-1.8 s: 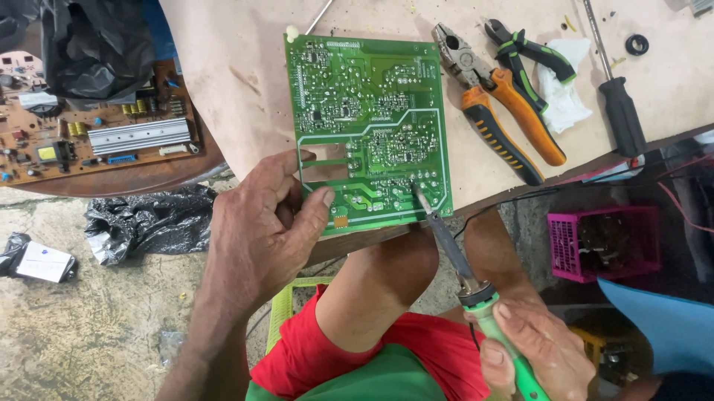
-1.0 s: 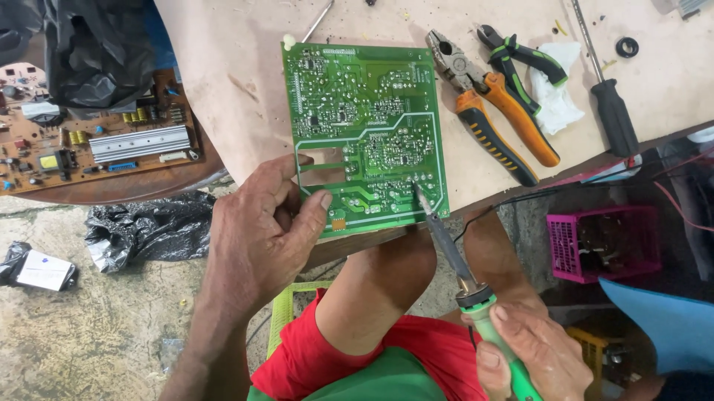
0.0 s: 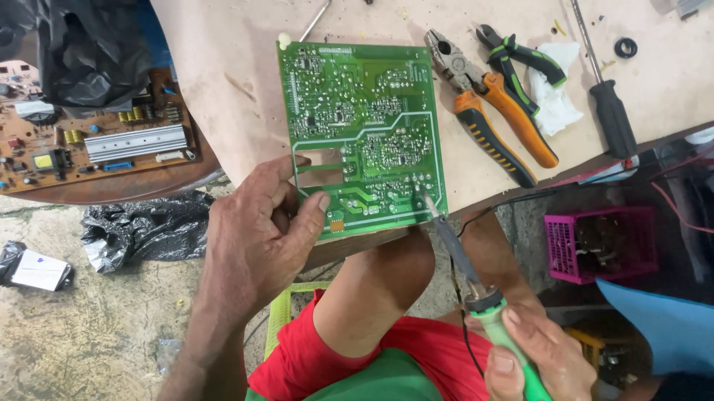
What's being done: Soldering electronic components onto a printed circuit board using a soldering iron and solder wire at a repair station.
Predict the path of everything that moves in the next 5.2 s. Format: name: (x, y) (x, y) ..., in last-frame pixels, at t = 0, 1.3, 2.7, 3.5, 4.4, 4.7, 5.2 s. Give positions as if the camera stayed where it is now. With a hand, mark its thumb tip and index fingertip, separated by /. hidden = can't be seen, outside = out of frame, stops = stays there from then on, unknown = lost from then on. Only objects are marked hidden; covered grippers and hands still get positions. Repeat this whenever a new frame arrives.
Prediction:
green-handled soldering iron: (484, 303) (474, 299) (480, 297) (555, 263) outside outside outside
left hand: (321, 197)/(311, 193) (319, 198)/(305, 190) (319, 199)/(306, 194) (320, 197)/(317, 175) (322, 202)/(307, 187) (323, 201)/(310, 177) (323, 200)/(315, 170)
right hand: (502, 332)/(491, 312) (485, 337)/(496, 309) (491, 337)/(502, 306) (565, 305)/(582, 271) outside outside outside

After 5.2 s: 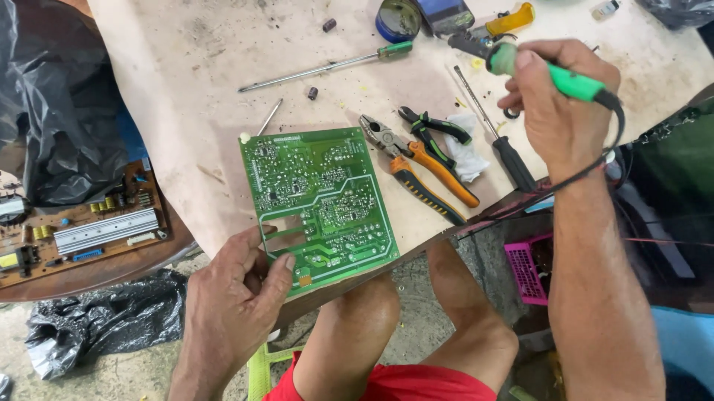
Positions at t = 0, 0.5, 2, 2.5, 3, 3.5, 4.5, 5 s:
green-handled soldering iron: (498, 58) (529, 251) (444, 320) stops
left hand: (287, 261)/(279, 235) (284, 258)/(283, 232) (284, 260)/(278, 245) (285, 261)/(272, 258) (285, 260)/(269, 267) (286, 259)/(271, 266) (286, 260)/(280, 243) (286, 259)/(279, 242)
right hand: (526, 57)/(518, 56) (568, 256)/(535, 247) (454, 354)/(465, 328) stops

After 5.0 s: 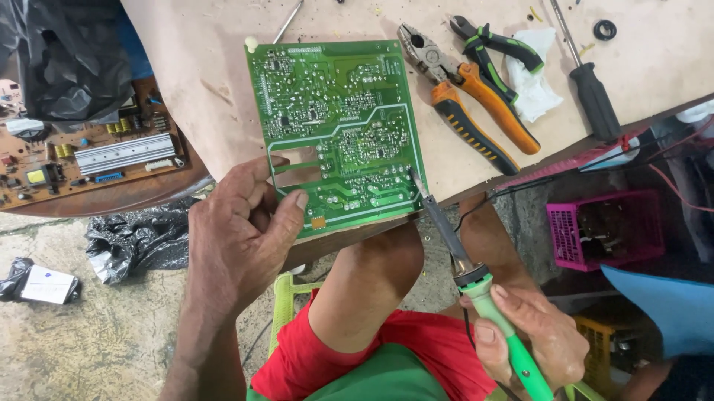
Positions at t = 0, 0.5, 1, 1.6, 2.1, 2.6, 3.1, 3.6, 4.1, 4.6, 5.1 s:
green-handled soldering iron: (473, 278) (477, 281) (477, 279) (474, 275) (470, 283) (455, 290) (440, 292) (460, 307) (452, 296) stops
left hand: (300, 198)/(294, 178) (300, 198)/(292, 189) (301, 197)/(277, 213) (300, 197)/(293, 168) (300, 199)/(282, 206) (298, 201)/(294, 167) (298, 202)/(295, 175) (299, 201)/(290, 170) (300, 204)/(288, 176) stops
right hand: (478, 318)/(498, 291) (488, 323)/(505, 292) (486, 319)/(505, 288) (488, 317)/(505, 286) (483, 322)/(497, 295) (461, 329)/(473, 306) (440, 333)/(452, 309) (461, 349)/(480, 325) (454, 334)/(470, 311) stops

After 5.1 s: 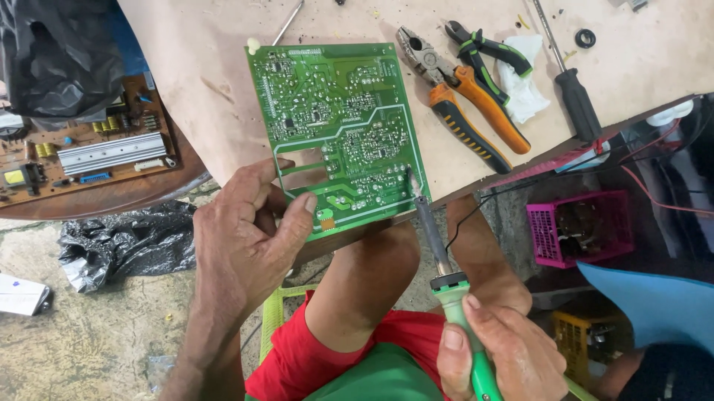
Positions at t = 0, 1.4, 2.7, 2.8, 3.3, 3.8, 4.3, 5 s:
green-backed brown circuit board: (338, 136) (339, 136) (339, 134) (338, 135) (336, 136) (335, 136) (340, 139) (353, 144)
green-handled soldering iron: (450, 285) (451, 286) (453, 286) (453, 287) (459, 280) (484, 260) (540, 265) (573, 306)
left hand: (307, 201)/(291, 176) (309, 200)/(294, 174) (308, 201)/(293, 173) (308, 204)/(293, 172) (309, 204)/(296, 178) (311, 204)/(298, 176) (311, 203)/(294, 178) (314, 252)/(302, 193)
right hand: (457, 322)/(473, 298) (457, 322)/(469, 297) (460, 325)/(473, 299) (459, 324)/(472, 298) (467, 316)/(482, 290) (501, 282)/(510, 258) (573, 308)/(572, 259) (619, 325)/(592, 309)

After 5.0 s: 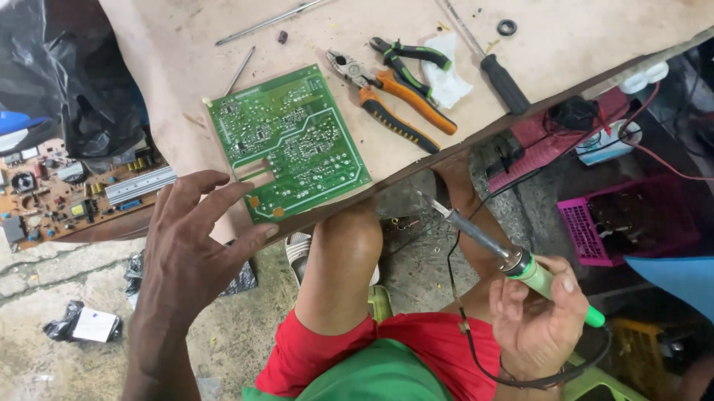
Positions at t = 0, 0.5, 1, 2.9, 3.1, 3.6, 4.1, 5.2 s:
green-backed brown circuit board: (288, 143) (287, 141) (280, 131) (215, 78) (225, 84) (234, 87) (225, 83) (235, 99)
green-handled soldering iron: (518, 265) (536, 288) (568, 289) hidden hidden (511, 268) (529, 279) outside
left hand: (269, 233)/(251, 185) (270, 234)/(260, 181) (265, 208)/(260, 167) (173, 49)/outside (214, 75)/(133, 16) (268, 108)/(183, 7) (269, 108)/(174, 1) (257, 118)/(175, 42)
right hand: (560, 277)/(537, 266) (577, 302)/(551, 287) (612, 324)/(573, 289) unknown

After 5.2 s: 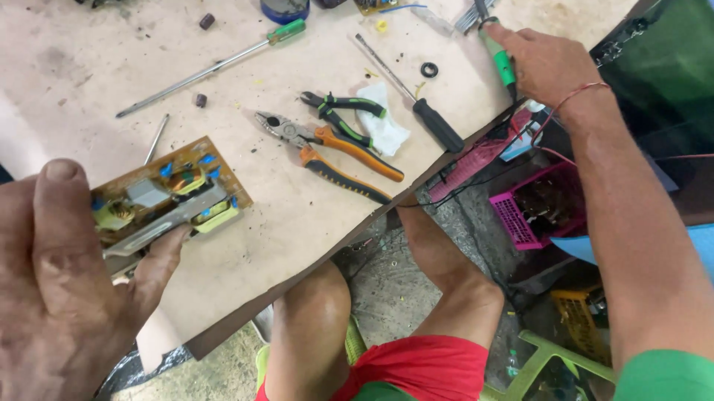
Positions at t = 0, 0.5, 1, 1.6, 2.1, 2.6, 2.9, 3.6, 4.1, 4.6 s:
green-backed brown circuit board: (151, 212) (171, 209) (168, 218) (167, 233) (148, 188) (154, 187) (166, 197) (172, 202) (174, 201) (180, 202)
black-handled screwdriver: (418, 104) (421, 107) (426, 260) (423, 219) (387, 251) (277, 217) (277, 198) (282, 199) (270, 190) (227, 147)
left hand: (182, 221)/(53, 169) (186, 214)/(86, 171) (204, 232)/(105, 155) (192, 263)/(102, 167) (193, 194)/(56, 101) (146, 149)/(71, 132) (148, 181)/(87, 146) (152, 185)/(92, 155) (159, 189)/(97, 153) (166, 189)/(105, 146)
right hand: (518, 61)/(488, 26) (431, 127)/(438, 100) (456, 285)/(446, 229) (454, 228)/(463, 242) (410, 266)/(419, 229) (307, 227)/(306, 196) (311, 205)/(312, 176) (313, 214)/(307, 174) (303, 206)/(292, 163) (254, 137)/(290, 141)

